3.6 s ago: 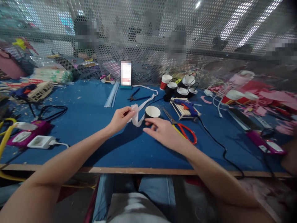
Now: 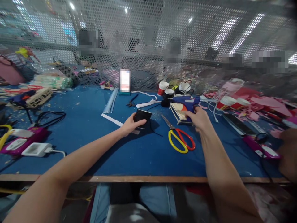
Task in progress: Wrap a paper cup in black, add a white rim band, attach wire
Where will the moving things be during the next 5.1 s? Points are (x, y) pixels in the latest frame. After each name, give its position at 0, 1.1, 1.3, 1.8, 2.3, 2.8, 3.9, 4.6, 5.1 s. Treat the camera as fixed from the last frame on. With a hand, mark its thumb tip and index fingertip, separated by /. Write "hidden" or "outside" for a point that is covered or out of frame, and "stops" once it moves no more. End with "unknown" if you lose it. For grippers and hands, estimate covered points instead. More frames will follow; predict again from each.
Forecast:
blue hot glue gun: (187, 102) (171, 118) (171, 118) (171, 118) stops
right hand: (181, 110)/(183, 111) (166, 126)/(165, 125) (167, 125)/(164, 123) (166, 123)/(164, 124) (166, 125)/(165, 125) (165, 125)/(169, 128) (165, 124)/(175, 134) stops

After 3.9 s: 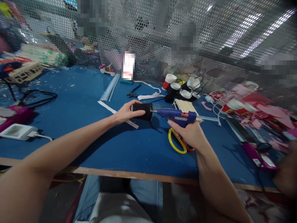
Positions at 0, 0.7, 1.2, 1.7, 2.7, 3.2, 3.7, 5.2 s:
blue hot glue gun: (178, 115) (179, 115) (179, 115) (181, 113) (181, 113) (179, 114) (179, 114) (192, 107)
left hand: (145, 112)/(143, 106) (145, 116)/(144, 107) (145, 116)/(144, 107) (145, 118)/(145, 107) (146, 120)/(146, 107) (145, 112)/(143, 107) (143, 109)/(142, 106) (141, 124)/(139, 110)
right hand: (169, 121)/(178, 133) (169, 120)/(179, 131) (169, 121)/(179, 133) (171, 119)/(179, 130) (171, 119)/(179, 130) (170, 122)/(178, 132) (171, 120)/(170, 126) (189, 107)/(192, 115)

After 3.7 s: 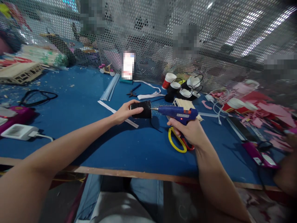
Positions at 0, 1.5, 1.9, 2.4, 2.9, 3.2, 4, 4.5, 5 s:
black-wrapped paper cup: (141, 110) (144, 114) (145, 113) (145, 113) (145, 113) (146, 112) (146, 111) (146, 113) (147, 124)
short white strip: (116, 113) (116, 113) (114, 113) (137, 126) (139, 118) (140, 117) (142, 114) (143, 116) (146, 122)
blue hot glue gun: (179, 113) (192, 106) (188, 107) (193, 110) stops
left hand: (143, 109)/(142, 106) (141, 124)/(139, 110) (131, 126)/(129, 123) (139, 126)/(136, 125) (138, 117)/(136, 117) (138, 116)/(135, 115) (138, 112)/(142, 109) (139, 112)/(139, 112) (142, 121)/(141, 120)
right hand: (170, 120)/(170, 125) (189, 106)/(192, 114) (191, 106)/(195, 108) (145, 128)/(147, 128) (151, 120)/(151, 123) (152, 119)/(152, 122) (152, 118)/(151, 121) (152, 117)/(153, 120) (156, 123)/(158, 125)

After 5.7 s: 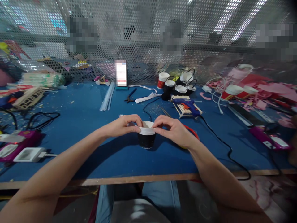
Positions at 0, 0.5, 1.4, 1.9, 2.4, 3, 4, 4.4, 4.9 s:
black-wrapped paper cup: (147, 135) (146, 128) (147, 131) (147, 130) (147, 130) (149, 131) (149, 137) (149, 139) (147, 141)
left hand: (141, 130)/(141, 130) (145, 137)/(143, 131) (148, 132)/(145, 133) (147, 132)/(145, 132) (145, 131)/(143, 130) (147, 132)/(146, 130) (146, 131)/(144, 132) (146, 133)/(143, 134) (146, 136)/(143, 136)
right hand: (155, 129)/(153, 129) (154, 131)/(152, 132) (149, 133)/(151, 133) (151, 131)/(152, 133) (151, 130)/(153, 133) (151, 130)/(154, 134) (155, 125)/(154, 129) (155, 125)/(153, 130) (154, 130)/(151, 135)

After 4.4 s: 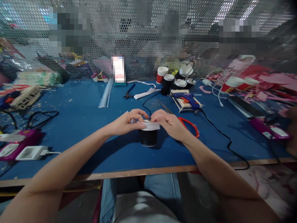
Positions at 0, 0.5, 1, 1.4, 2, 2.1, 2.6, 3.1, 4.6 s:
black-wrapped paper cup: (148, 134) (147, 136) (149, 136) (150, 125) (148, 115) (148, 115) (148, 115) (147, 116) (145, 112)
short white strip: (148, 126) (147, 129) (145, 129) (145, 123) (123, 110) (122, 110) (138, 115) stops
blue hot glue gun: (188, 100) (188, 100) (188, 100) (188, 100) (186, 97) (186, 96) (194, 87) (170, 107) (174, 114)
left hand: (146, 127)/(143, 129) (146, 130)/(143, 131) (148, 132)/(146, 130) (145, 125)/(146, 124) (143, 123)/(144, 125) (144, 122)/(144, 124) (142, 116)/(140, 116) stops
right hand: (155, 119)/(153, 124) (154, 124)/(151, 129) (149, 129)/(153, 133) (177, 96)/(177, 95) (187, 102)/(190, 103) (187, 102)/(189, 102) (187, 99)/(189, 97) (166, 116)/(165, 117) (168, 121)/(167, 118)

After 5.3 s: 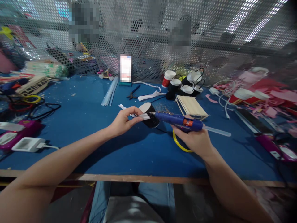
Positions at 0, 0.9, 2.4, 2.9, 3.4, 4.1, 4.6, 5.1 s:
black-wrapped paper cup: (149, 115) (150, 124) (149, 124) (151, 124) (152, 126) (153, 130) stops
short white strip: (141, 116) (143, 116) (142, 118) (144, 123) (143, 125) stops
blue hot glue gun: (181, 121) (180, 124) (195, 103) (197, 108) stops
left hand: (143, 119)/(142, 117) (143, 120)/(141, 117) (144, 120)/(141, 118) (147, 125)/(145, 124) (150, 127)/(148, 126) stops
right hand: (173, 126)/(170, 125) (171, 128)/(171, 126) (194, 104)/(200, 110) (148, 130)/(154, 108) (148, 125)/(153, 112) (152, 123)/(150, 115) (153, 124)/(150, 117) (152, 126)/(150, 116)

